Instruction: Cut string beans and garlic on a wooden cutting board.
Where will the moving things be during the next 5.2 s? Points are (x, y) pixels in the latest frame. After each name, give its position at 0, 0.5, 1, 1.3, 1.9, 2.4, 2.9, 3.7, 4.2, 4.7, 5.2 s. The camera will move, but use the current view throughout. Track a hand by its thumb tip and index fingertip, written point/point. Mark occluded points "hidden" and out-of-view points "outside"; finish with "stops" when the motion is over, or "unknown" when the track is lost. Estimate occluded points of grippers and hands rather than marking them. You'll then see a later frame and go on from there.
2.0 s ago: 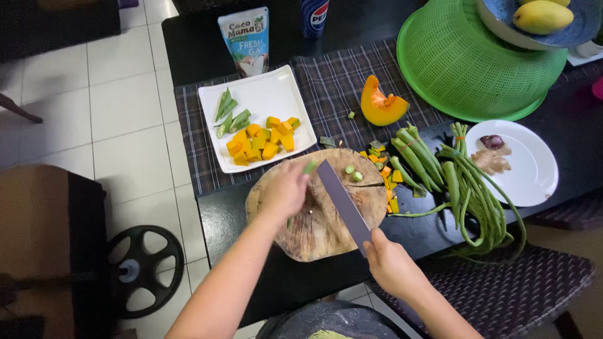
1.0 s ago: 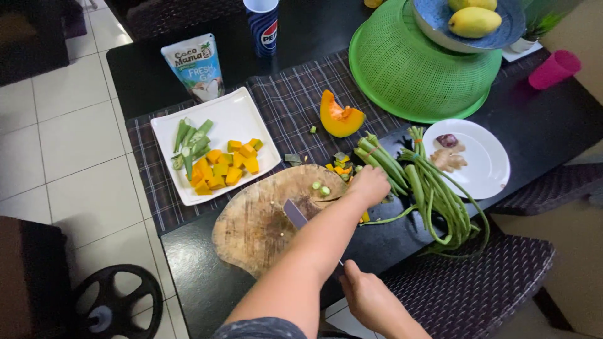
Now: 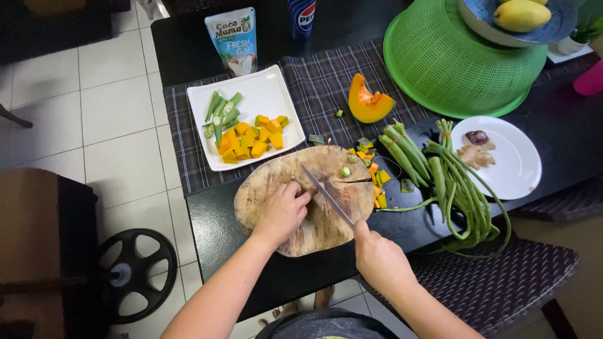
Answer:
purple kitchen knife: (335, 205) (329, 195) (320, 221) (306, 205) (323, 217) (369, 201) (327, 185) (343, 203) (358, 194) (339, 209) (369, 184)
green okra pod: (303, 191) (311, 192) (294, 189) (300, 187) (269, 139) (246, 105) (237, 106) stops
green okra pod: hidden hidden hidden hidden hidden hidden hidden hidden (326, 197) (304, 205) (306, 177)
left hand: (305, 209)/(312, 195) (304, 207)/(310, 195) (295, 202)/(293, 200) (297, 206)/(296, 203) (312, 171)/(312, 171) (242, 112)/(245, 104) (419, 151)/(401, 136) (473, 166)/(449, 161) (327, 208)/(327, 198) (311, 218)/(317, 209) (308, 182)/(302, 183)
right hand: (361, 240)/(366, 239) (353, 227)/(353, 221) (341, 256)/(347, 254) (330, 241)/(329, 234) (342, 251)/(340, 245) (386, 232)/(393, 230) (367, 245)/(368, 231) (372, 224)/(375, 239) (375, 225)/(384, 222) (370, 246)/(370, 241) (385, 214)/(390, 211)

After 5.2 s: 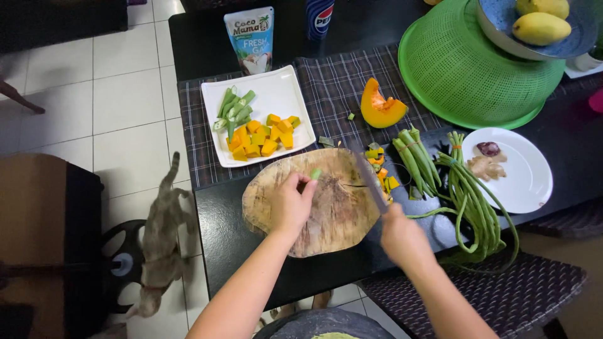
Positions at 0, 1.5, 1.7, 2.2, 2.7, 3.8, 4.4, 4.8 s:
purple kitchen knife: (374, 188) (316, 188) (324, 203) (320, 216) (319, 220) (404, 183) (349, 203) (350, 194)
green okra pod: (312, 178) (322, 187) (322, 189) (320, 189) (321, 185) (252, 105) stops
left hand: (313, 183)/(308, 184) (313, 199)/(312, 195) (314, 207)/(311, 199) (309, 211)/(307, 211) (306, 186)/(305, 174) (250, 115)/(243, 102) (342, 141)/(342, 142) (348, 136)/(344, 138)
right hand: (388, 218)/(393, 216) (333, 227)/(335, 221) (345, 245)/(346, 236) (341, 259)/(342, 251) (333, 249)/(333, 246) (416, 216)/(424, 218) (357, 235)/(358, 203) (398, 167)/(391, 160)

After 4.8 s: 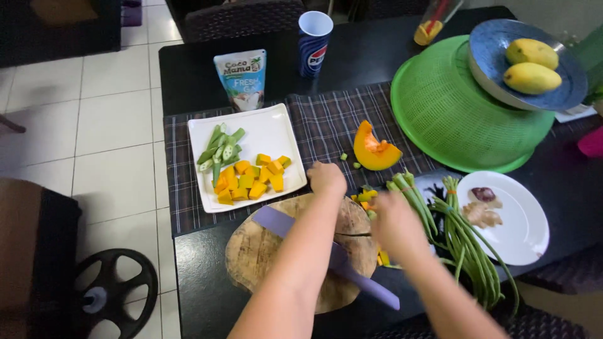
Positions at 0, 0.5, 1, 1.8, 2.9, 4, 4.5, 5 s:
handful of long string beans: (469, 254) (469, 254) (469, 254) (459, 255) (485, 272) (508, 266) hidden hidden
dark squash peel scraps: (320, 171) (339, 185) (362, 204) (362, 204) (362, 204) hidden hidden hidden
left hand: (331, 172)/(328, 172) (397, 233)/(394, 219) (370, 262)/(368, 257) (447, 234)/(442, 233) (416, 204)/(407, 197) (392, 212)/(396, 198) (413, 325)/(416, 272) outside/(584, 217)
right hand: (379, 216)/(372, 207) (350, 176)/(349, 170) (404, 213)/(405, 207) (449, 249)/(462, 238) (488, 273)/(494, 260) (509, 245)/(502, 236) unknown

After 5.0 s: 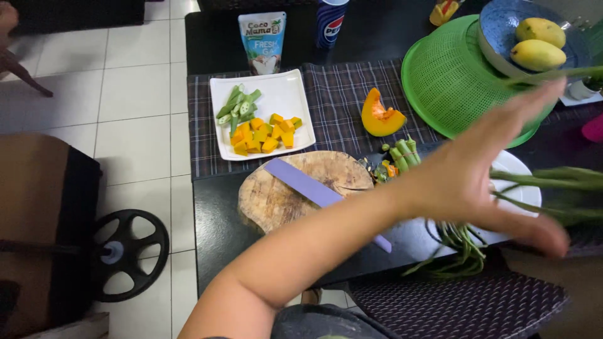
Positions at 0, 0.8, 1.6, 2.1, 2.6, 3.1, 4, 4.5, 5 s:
handful of long string beans: hidden (345, 71) (215, 198) (223, 225) (252, 187) (269, 180) (272, 178) (268, 180) (265, 184)
left hand: (530, 250)/(529, 111) (333, 98)/(325, 71) (196, 221)/(202, 202) (199, 243)/(216, 213) (265, 192)/(255, 184) (281, 184)/(274, 192) (283, 183)/(277, 186) (270, 187)/(271, 185) (269, 190)/(266, 189)

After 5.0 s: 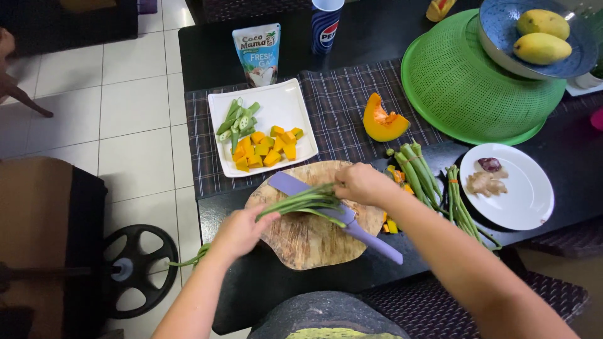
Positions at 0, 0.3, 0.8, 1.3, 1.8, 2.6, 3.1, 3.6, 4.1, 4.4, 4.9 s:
handful of long string beans: (273, 209) (276, 209) (270, 205) (268, 202) (283, 208) (274, 194) (292, 212) (287, 209) (276, 199) (275, 197) (276, 202)
left hand: (278, 217)/(274, 215) (279, 216)/(275, 211) (270, 212)/(268, 201) (268, 210)/(268, 200) (289, 216)/(284, 205) (276, 197)/(277, 192) (297, 219)/(292, 209) (292, 213)/(288, 204) (278, 203)/(279, 196) (279, 201)/(276, 192) (281, 206)/(274, 202)
right hand: (336, 191)/(341, 189) (337, 185)/(339, 187) (364, 171)/(367, 160) (327, 185)/(325, 182) (330, 170)/(328, 174) (347, 178)/(341, 165) (342, 171)/(338, 176) (392, 147)/(387, 150) (337, 193)/(330, 186) (329, 190)/(327, 183) (333, 179)/(333, 182)

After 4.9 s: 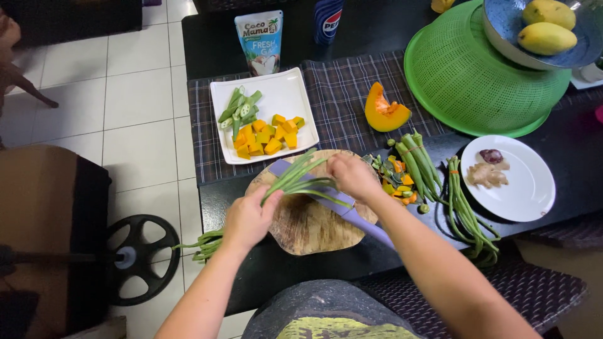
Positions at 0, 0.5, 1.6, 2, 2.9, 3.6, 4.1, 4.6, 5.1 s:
handful of long string beans: (275, 190) (271, 188) (266, 190) (261, 188) (257, 187) (263, 194) (253, 195) (242, 202) (247, 200)
left hand: (279, 192)/(273, 189) (272, 193)/(271, 189) (266, 198)/(266, 195) (262, 193)/(261, 191) (260, 193)/(256, 191) (269, 195)/(264, 192) (255, 200)/(248, 210) (248, 210)/(245, 221) (251, 210)/(250, 216)
right hand: (333, 168)/(333, 171) (363, 168)/(362, 156) (351, 191)/(335, 174) (335, 190)/(332, 172) (372, 162)/(377, 156) (342, 190)/(342, 188) (366, 172)/(365, 155) (322, 192)/(312, 189) (323, 186)/(313, 176)

